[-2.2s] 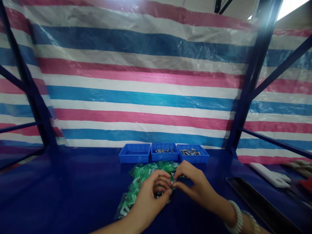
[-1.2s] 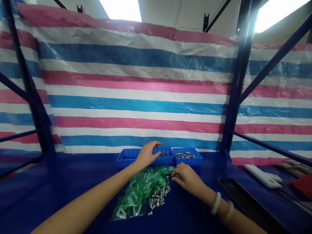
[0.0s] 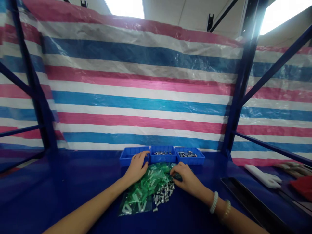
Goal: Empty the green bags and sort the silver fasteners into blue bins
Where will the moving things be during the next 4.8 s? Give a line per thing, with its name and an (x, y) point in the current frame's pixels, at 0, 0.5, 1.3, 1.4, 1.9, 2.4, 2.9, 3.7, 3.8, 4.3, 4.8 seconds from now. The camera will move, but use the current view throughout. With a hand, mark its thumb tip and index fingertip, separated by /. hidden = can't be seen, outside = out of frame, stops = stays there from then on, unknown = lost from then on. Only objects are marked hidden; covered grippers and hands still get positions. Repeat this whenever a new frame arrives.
small silver fastener: hidden (175, 171) (170, 180) (169, 179) hidden hidden hidden hidden hidden hidden hidden
small silver fastener: hidden (185, 193) (185, 193) (185, 193) (185, 193) (177, 195) (171, 176) hidden hidden hidden hidden
left hand: (146, 162)/(150, 153) (162, 176)/(168, 167) (170, 184)/(172, 180) (169, 182)/(171, 180) (165, 152)/(169, 149) (162, 179)/(169, 176) (168, 190)/(172, 183) (164, 148)/(164, 146) (162, 148)/(163, 146) (158, 172)/(164, 171) (163, 184)/(169, 178)
right hand: (175, 179)/(171, 177) (176, 173)/(174, 170) (170, 177)/(167, 173) (170, 177)/(167, 173) (179, 178)/(177, 175) (177, 198)/(174, 197) (172, 180)/(170, 182) (177, 167)/(173, 169) (177, 170)/(174, 171) (177, 187)/(174, 185) (174, 183)/(171, 183)

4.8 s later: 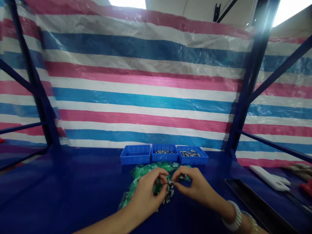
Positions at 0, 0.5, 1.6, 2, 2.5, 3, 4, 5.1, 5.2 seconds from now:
left hand: (163, 185)/(170, 179) (167, 183)/(170, 183) (164, 175)/(171, 171) (171, 182)/(173, 177) (171, 179)/(171, 178) (166, 148)/(167, 145) (149, 158)/(150, 147) (173, 193)/(171, 183) (173, 193)/(172, 183)
right hand: (175, 184)/(172, 183) (170, 181)/(170, 187) (178, 176)/(176, 175) (175, 178)/(172, 177) (173, 176)/(171, 185) (174, 174)/(174, 178) (176, 186)/(174, 184) (175, 182)/(173, 185) (174, 182)/(173, 186)

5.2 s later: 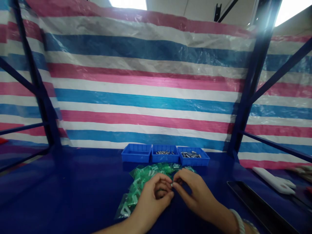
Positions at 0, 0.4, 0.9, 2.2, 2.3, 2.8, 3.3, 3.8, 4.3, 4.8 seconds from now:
small silver fastener: hidden hidden hidden (172, 179) (170, 183) (169, 186) hidden hidden hidden hidden
left hand: (174, 195)/(172, 185) (172, 187)/(173, 188) (167, 148)/(170, 143) (169, 189)/(170, 181) (172, 191)/(169, 182) (168, 185)/(170, 186) (165, 189)/(175, 186) (161, 148)/(164, 147) (144, 161)/(155, 158) (142, 163)/(151, 158)
right hand: (174, 184)/(173, 188) (170, 185)/(170, 195) (176, 171)/(173, 177) (175, 179)/(171, 180) (173, 183)/(171, 184) (169, 183)/(169, 194) (165, 190)/(167, 193) (183, 162)/(180, 163) (179, 176)/(177, 176) (166, 209)/(164, 197)

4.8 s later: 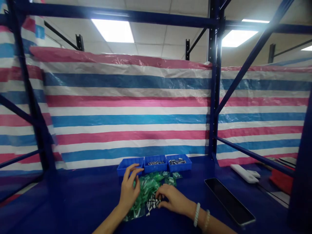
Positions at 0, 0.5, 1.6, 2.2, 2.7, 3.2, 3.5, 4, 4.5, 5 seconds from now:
small silver fastener: hidden (161, 183) (156, 191) hidden hidden hidden hidden hidden hidden hidden
small silver fastener: hidden hidden hidden hidden hidden (161, 192) (159, 194) (156, 196) hidden hidden
left hand: (136, 176)/(143, 170) (153, 189)/(153, 182) (154, 190)/(157, 190) (153, 169)/(159, 162) (150, 185)/(155, 183) (158, 199)/(160, 194) (157, 198)/(158, 196) (157, 195)/(157, 196) (158, 166)/(161, 162) (156, 187)/(161, 185)
right hand: (157, 210)/(156, 201) (161, 184)/(158, 180) (156, 191)/(157, 200) (164, 202)/(159, 200) (159, 200)/(159, 201) (158, 196)/(161, 194) (158, 196)/(157, 195) (156, 193)/(157, 204) (159, 210)/(155, 205) (164, 197)/(161, 197)

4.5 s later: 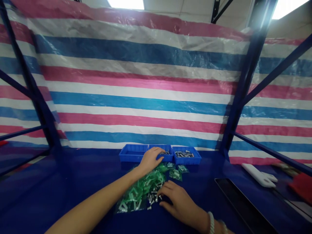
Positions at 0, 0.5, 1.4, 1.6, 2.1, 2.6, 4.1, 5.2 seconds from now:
small silver fastener: hidden (162, 189) (167, 180) (161, 152) hidden hidden hidden hidden
left hand: (163, 157)/(167, 153) (160, 182)/(166, 180) (164, 178)/(167, 179) (162, 154)/(164, 152) (153, 168)/(158, 161) (157, 188)/(163, 178) (154, 176)/(159, 171) (160, 179)/(166, 178)
right hand: (162, 205)/(157, 200) (168, 193)/(164, 193) (164, 184)/(164, 184) (164, 182)/(164, 183) (165, 194)/(157, 194) (166, 183)/(166, 185) (166, 194)/(161, 195) (163, 184)/(166, 180)

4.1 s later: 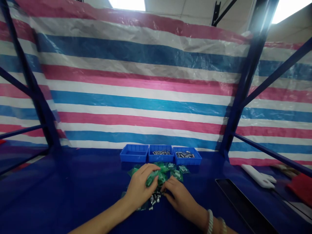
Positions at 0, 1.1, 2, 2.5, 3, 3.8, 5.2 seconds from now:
left hand: (155, 176)/(160, 170) (161, 179)/(168, 178) (158, 147)/(160, 145) (154, 165)/(158, 164) (155, 167)/(159, 166) (157, 172)/(162, 172) (166, 184)/(168, 183)
right hand: (167, 194)/(162, 195) (165, 184)/(167, 180) (174, 181)/(170, 179) (170, 183)/(166, 181) (167, 185)/(165, 181) (167, 183)/(168, 183) (167, 181)/(165, 189)

